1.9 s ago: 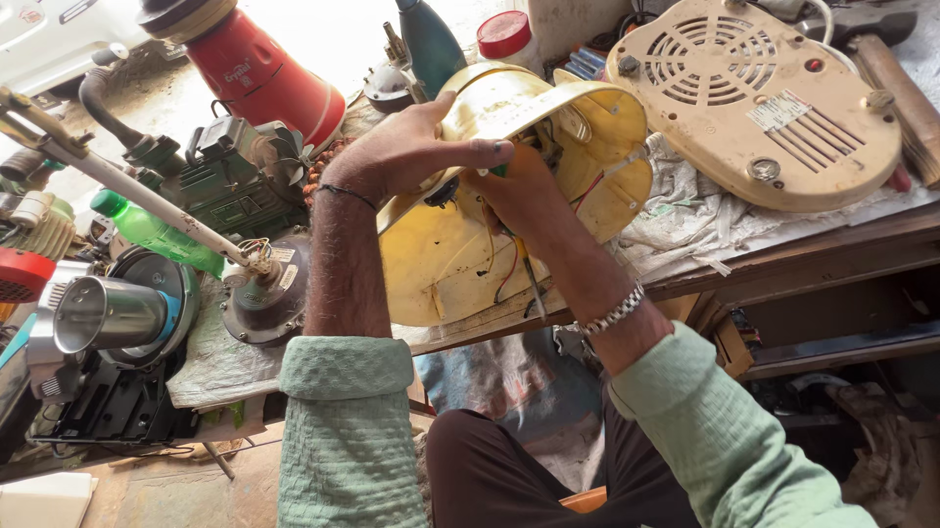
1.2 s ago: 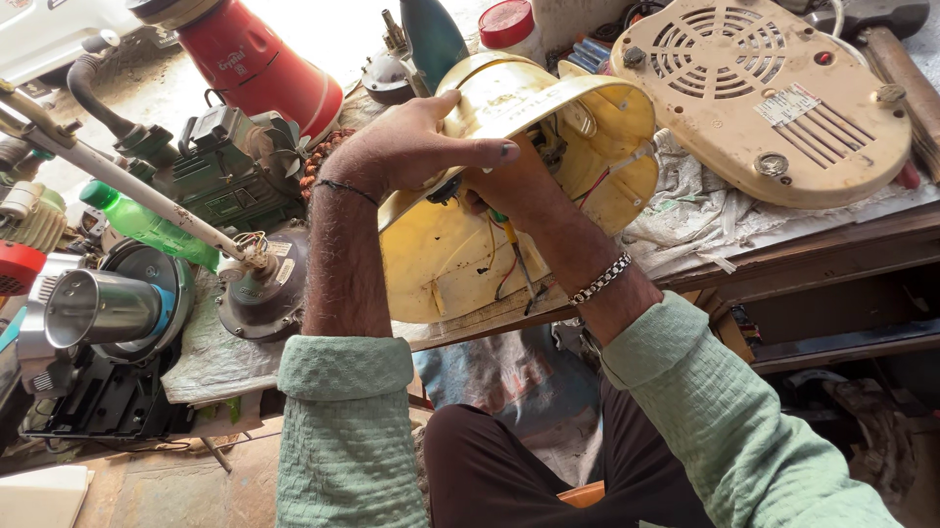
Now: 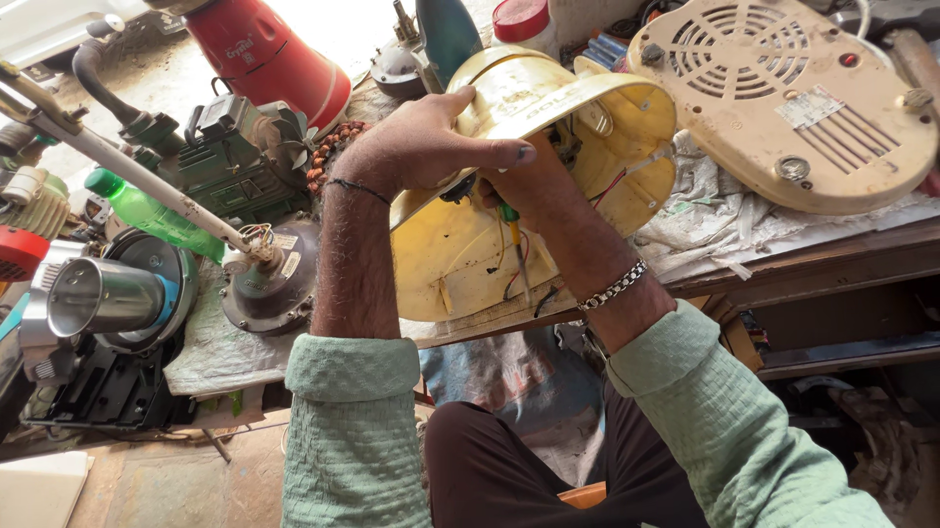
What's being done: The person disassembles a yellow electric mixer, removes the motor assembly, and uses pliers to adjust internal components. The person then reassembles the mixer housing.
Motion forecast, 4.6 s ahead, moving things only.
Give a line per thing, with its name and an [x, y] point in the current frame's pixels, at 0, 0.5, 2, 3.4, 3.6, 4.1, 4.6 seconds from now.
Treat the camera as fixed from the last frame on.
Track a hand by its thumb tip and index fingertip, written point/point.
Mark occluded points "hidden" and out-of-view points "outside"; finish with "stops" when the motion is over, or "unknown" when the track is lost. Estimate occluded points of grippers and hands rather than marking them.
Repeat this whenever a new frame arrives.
yellow mixer housing: [532, 194] [535, 192] [526, 176] stops
green-handled screwdriver: [513, 224] [516, 225] [561, 207] [558, 207] [562, 211] [573, 216] [672, 226]
grey metal mixer motor: [562, 139] [564, 139] hidden hidden hidden hidden [540, 164]
left hand: [518, 160]/[479, 114] [533, 157]/[482, 97] [504, 148]/[535, 165] [509, 148]/[536, 163] [507, 157]/[537, 172] [500, 185]/[512, 192] [382, 317]/[373, 311]
right hand: [473, 143]/[471, 152] [473, 138]/[470, 134] [509, 132]/[511, 138] [521, 127]/[518, 134] [525, 126]/[521, 135] [535, 163]/[532, 154] [702, 200]/[689, 216]

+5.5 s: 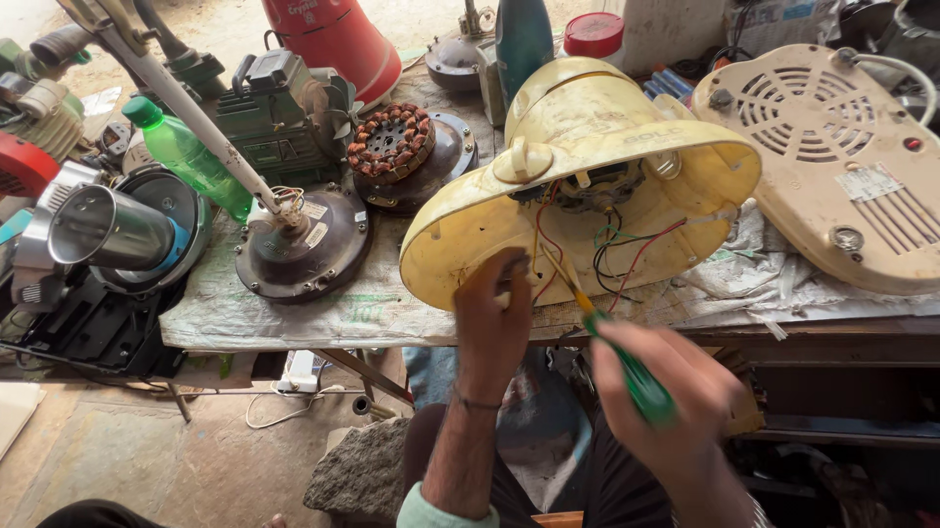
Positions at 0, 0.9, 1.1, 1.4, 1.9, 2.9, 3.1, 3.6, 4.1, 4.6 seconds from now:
yellow mixer housing: [580, 198] [580, 198] [580, 198] [580, 198] [580, 198] [580, 198] [580, 198] [580, 198] [591, 203] [597, 215]
green-handled screwdriver: [599, 329] [567, 268] [565, 267] [559, 266] [566, 279] [560, 282] [557, 279] [572, 269] [669, 300] [616, 18]
left hand: [521, 280]/[519, 259] [562, 244]/[552, 229] [560, 239]/[552, 225] [564, 246]/[550, 239] [577, 261]/[542, 248] [568, 261]/[536, 238] [561, 253]/[537, 231] [558, 248]/[524, 231] [611, 194]/[562, 104] [557, 204]/[564, 172]
right hand: [608, 348]/[614, 327] [568, 289]/[572, 261] [564, 293]/[579, 271] [565, 317]/[553, 296] [565, 338]/[548, 314] [570, 348]/[550, 325] [551, 341]/[555, 314] [580, 321]/[568, 280] [693, 346]/[753, 349] [560, 86]/[569, 27]

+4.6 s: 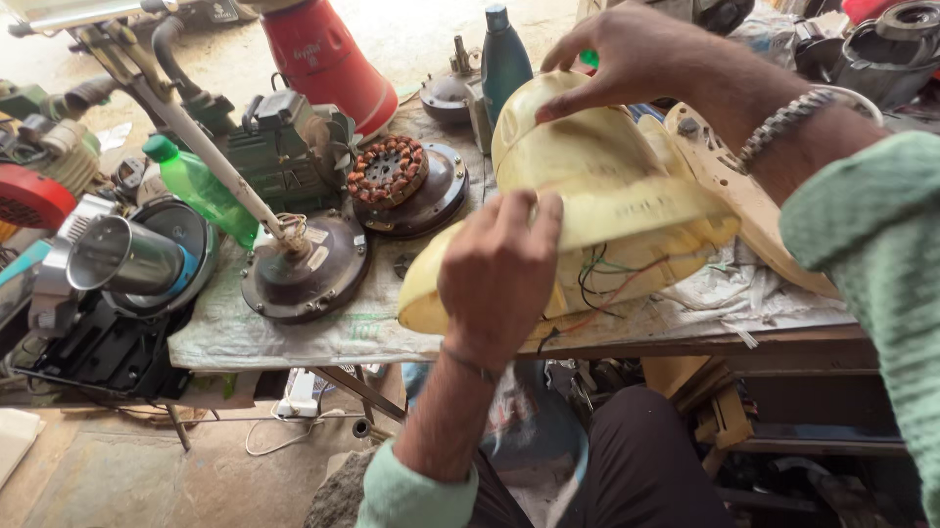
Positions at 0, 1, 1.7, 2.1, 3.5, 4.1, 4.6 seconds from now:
yellow mixer housing: [580, 235] [610, 307] [605, 317] [605, 306] [590, 258] [555, 247] [554, 261]
green-handled screwdriver: [589, 59] [696, 25] hidden hidden [793, 203] [720, 154] [723, 194]
yellow dome-shaped mixer cover: [566, 106] [605, 161] [662, 40] [751, 62] [776, 106] stops
grey metal mixer motor: hidden hidden [610, 182] [607, 174] [585, 129] [564, 126] [592, 166]
left hand: [539, 224]/[544, 196] [591, 355]/[597, 329] [588, 355]/[595, 325] [577, 362]/[594, 321] [469, 375]/[408, 267] [375, 268]/[413, 252] [469, 284]/[430, 235]
right hand: [541, 119]/[547, 66] [517, 162]/[588, 117] outside [717, 21]/[784, 18] [675, 193]/[652, 147] [656, 212]/[648, 146] [668, 242]/[663, 193]

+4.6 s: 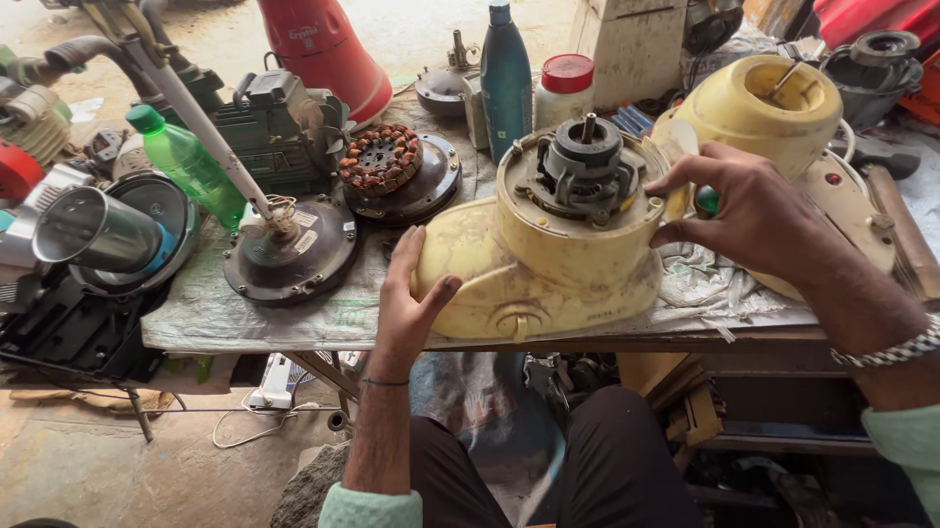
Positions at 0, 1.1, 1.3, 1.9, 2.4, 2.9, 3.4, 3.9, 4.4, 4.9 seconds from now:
green-handled screwdriver: [707, 199] [686, 266] [730, 270] [700, 249] [677, 246] stops
left hand: [458, 275]/[421, 226] [483, 288]/[447, 241] [481, 285]/[446, 241] [560, 255]/[488, 176] [641, 200]/[575, 157] [641, 198]/[581, 147] [592, 156]/[539, 97] [517, 206]/[491, 138] [517, 202]/[497, 138] [516, 205]/[499, 142]
right hand: [652, 244]/[650, 196] [712, 285]/[710, 271] [763, 293]/[757, 280] [706, 286]/[691, 265] [728, 194]/[728, 188] [617, 146]/[619, 108] [589, 232]/[580, 127] [579, 221]/[584, 148] [585, 212]/[585, 138] [579, 204]/[585, 131]

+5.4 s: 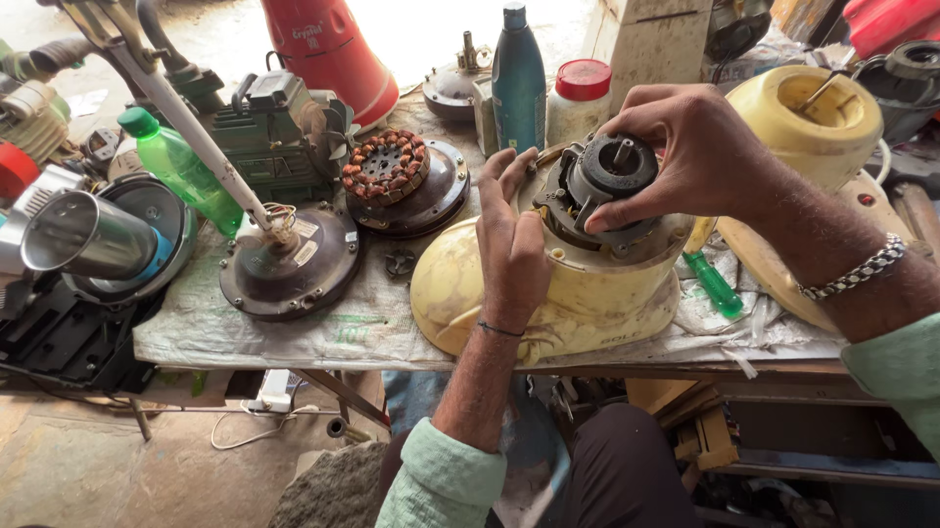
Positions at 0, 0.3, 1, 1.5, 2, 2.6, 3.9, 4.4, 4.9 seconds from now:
yellow mixer housing: [562, 279] [562, 280] [563, 280] [563, 282] [564, 280] [564, 279] [562, 271] [563, 268] [584, 235]
grey metal mixer motor: [608, 185] [611, 186] [613, 189] [614, 188] [613, 187] [608, 186] [605, 191] [589, 184] [593, 105]
left hand: [529, 218]/[509, 148] [531, 223]/[504, 150] [524, 222]/[542, 174] [523, 216]/[546, 210] [521, 217]/[539, 203] [523, 218]/[536, 202] [622, 252]/[572, 155] [630, 265]/[576, 133] [630, 122]/[594, 121]
right hand: [597, 220]/[599, 145] [602, 226]/[604, 149] [607, 233]/[604, 155] [605, 232]/[604, 152] [626, 232]/[591, 155] [616, 227]/[592, 150] [674, 290]/[706, 201] [619, 286]/[670, 195] [646, 160]/[681, 128]

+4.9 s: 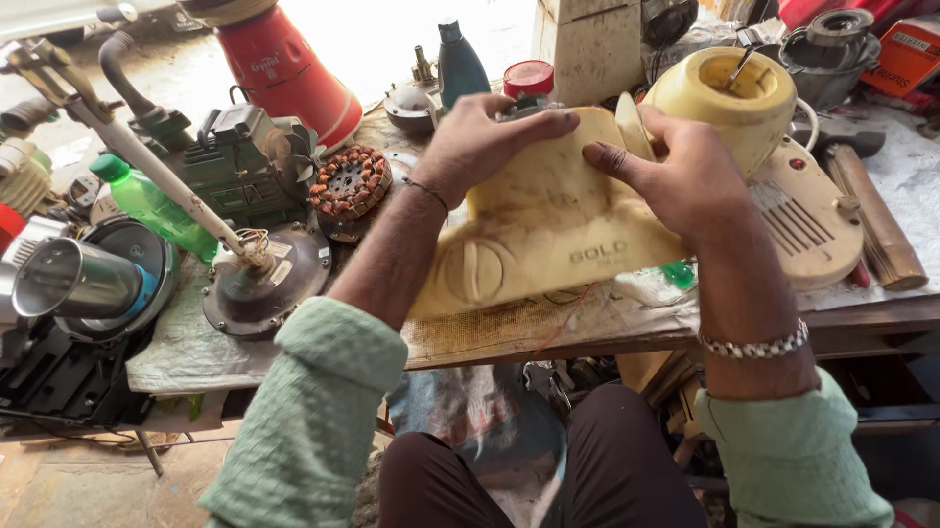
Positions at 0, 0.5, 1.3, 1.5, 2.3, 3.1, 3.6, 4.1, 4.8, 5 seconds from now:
yellow mixer housing: [536, 227] [522, 213] [522, 209] [527, 210] [560, 207] [581, 213] [583, 213] [587, 213] [591, 207] [594, 207]
grey metal mixer motor: [529, 106] [533, 201] [525, 176] [532, 180] [534, 200] hidden hidden hidden hidden hidden
left hand: [564, 118]/[538, 120] [530, 115]/[508, 132] [517, 96]/[501, 111] [532, 97]/[515, 110] [578, 102]/[539, 101] [568, 102]/[534, 104] [566, 105]/[533, 107] [564, 108]/[531, 112] [571, 103]/[534, 101] [573, 104]/[542, 102]
right hand: [584, 151]/[618, 117] [636, 136]/[638, 149] [839, 301]/[892, 265] [847, 294]/[890, 256] [549, 219]/[564, 181] [527, 143]/[572, 131] [515, 160]/[558, 139] [522, 150]/[564, 136] [545, 135]/[604, 130] [533, 147]/[577, 133]

